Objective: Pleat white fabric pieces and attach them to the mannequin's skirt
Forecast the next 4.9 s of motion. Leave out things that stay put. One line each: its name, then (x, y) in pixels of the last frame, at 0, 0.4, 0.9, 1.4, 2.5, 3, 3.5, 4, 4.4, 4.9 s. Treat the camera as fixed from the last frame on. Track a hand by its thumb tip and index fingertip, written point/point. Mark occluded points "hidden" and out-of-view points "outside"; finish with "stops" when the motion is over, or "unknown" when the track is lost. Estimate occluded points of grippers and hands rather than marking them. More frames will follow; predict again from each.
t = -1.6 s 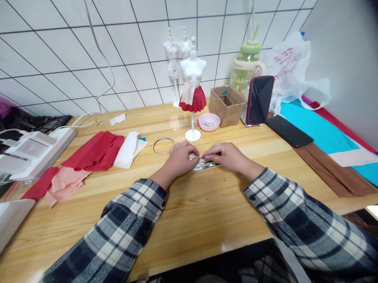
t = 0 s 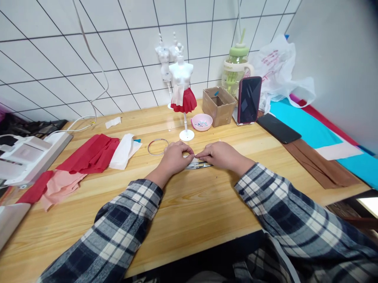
black-handled thread snips: (201, 165) (201, 165) (211, 153) (226, 141) stops
right hand: (200, 158)/(195, 158) (202, 155)/(197, 154) (213, 154)/(215, 153) (196, 152)/(196, 150) (203, 154)/(201, 155) (202, 153)/(198, 153) (200, 155)/(199, 155) (202, 157)/(197, 155) stops

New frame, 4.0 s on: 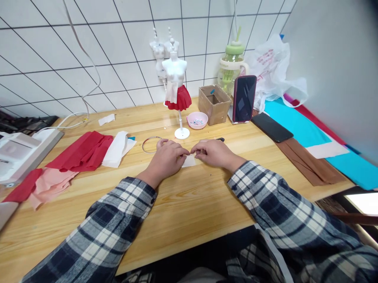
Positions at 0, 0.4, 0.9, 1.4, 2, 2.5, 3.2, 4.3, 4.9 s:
left hand: (185, 156)/(188, 156) (185, 157)/(188, 158) (185, 158)/(189, 158) (187, 158)/(190, 159) (187, 160)/(190, 161) (185, 160)/(187, 162) (183, 163)/(186, 163) (182, 156)/(181, 158) (188, 163)/(186, 156)
right hand: (197, 155)/(191, 154) (196, 157)/(191, 152) (196, 157)/(191, 154) (196, 157)/(192, 154) (203, 155)/(192, 158) (203, 155)/(194, 158) (194, 155)/(193, 156) (188, 155)/(186, 151) (190, 156)/(190, 156)

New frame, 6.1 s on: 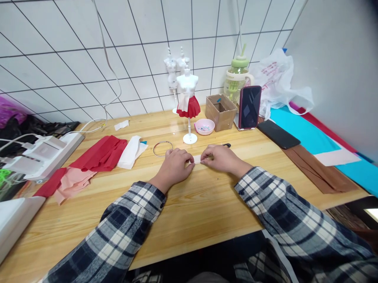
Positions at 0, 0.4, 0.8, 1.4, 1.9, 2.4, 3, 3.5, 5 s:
left hand: (193, 164)/(192, 164) (193, 163)/(192, 164) (192, 161)/(190, 163) (189, 161)/(188, 158) (192, 162)/(194, 165) (191, 161)/(194, 162) (190, 159)/(192, 160) (189, 157)/(190, 157) (190, 161)/(191, 160)
right hand: (202, 161)/(202, 161) (202, 160)/(202, 161) (201, 159)/(203, 161) (201, 158)/(203, 160) (203, 157)/(203, 155) (201, 159)/(198, 160) (199, 159)/(198, 159) (197, 156)/(197, 154) (201, 159)/(199, 160)

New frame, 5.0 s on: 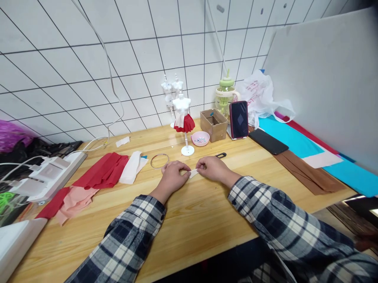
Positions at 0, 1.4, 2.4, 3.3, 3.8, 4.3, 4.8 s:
black-handled thread snips: (220, 156) (209, 159) (197, 170) (194, 178) stops
thin tape roll: (159, 160) (159, 160) (159, 160) (164, 157) (180, 161) (181, 164) (180, 166)
left hand: (189, 173)/(190, 172) (193, 177)/(192, 178) (187, 174)/(186, 174) (163, 162)/(163, 164) (186, 170)/(189, 161) (189, 174)/(192, 174) (188, 177)/(189, 174)
right hand: (199, 170)/(197, 171) (210, 159)/(204, 156) (200, 170)/(199, 172) (206, 158)/(201, 155) (196, 164)/(187, 156) (192, 169)/(187, 157) (193, 170)/(191, 168)

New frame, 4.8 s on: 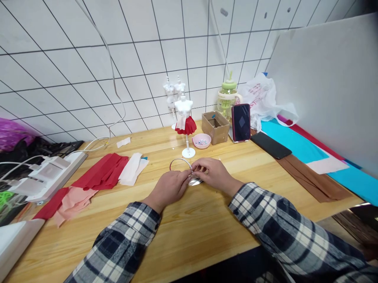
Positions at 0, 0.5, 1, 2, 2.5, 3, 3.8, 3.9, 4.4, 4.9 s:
thin tape roll: (181, 168) (180, 169) (182, 168) (176, 160) stops
small piece of tape: hidden hidden hidden (197, 165) (192, 169) stops
left hand: (189, 179)/(190, 176) (187, 177)/(188, 176) (185, 176)/(186, 182) (180, 168)/(181, 162) (190, 171)/(191, 171) (189, 169)/(190, 169) (190, 172)/(194, 166) (190, 171)/(193, 168) (187, 169)/(191, 167) (189, 171)/(194, 169)
right hand: (194, 172)/(192, 170) (193, 172)/(190, 166) (190, 174)/(188, 176) (197, 165)/(197, 166) (193, 168)/(193, 169) (199, 162)/(198, 159) (195, 166)/(193, 165) (195, 165)/(193, 166) stops

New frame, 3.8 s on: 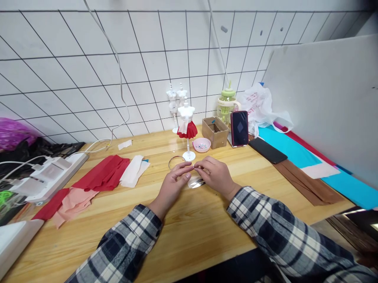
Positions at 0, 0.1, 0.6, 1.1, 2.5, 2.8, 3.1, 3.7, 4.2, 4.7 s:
small piece of tape: (194, 167) (194, 167) (191, 168) (193, 169) (187, 172) (189, 173) (191, 173) (187, 171) (184, 168) (190, 173)
left hand: (191, 174)/(195, 168) (192, 174)/(194, 170) (188, 172)/(192, 170) (191, 174)/(195, 171) (186, 173)/(187, 174) (188, 173)/(187, 176) (190, 175)/(189, 177) (187, 171)/(187, 172) (184, 169)/(184, 171) (189, 173)/(189, 176)
right hand: (196, 168)/(194, 168) (196, 168)/(194, 168) (195, 173)/(192, 171) (196, 171)/(194, 171) (193, 174)/(187, 172) (192, 174)/(189, 172) (193, 174)/(192, 173) (192, 174)/(187, 171) (191, 177)/(184, 169) (193, 173)/(191, 173)

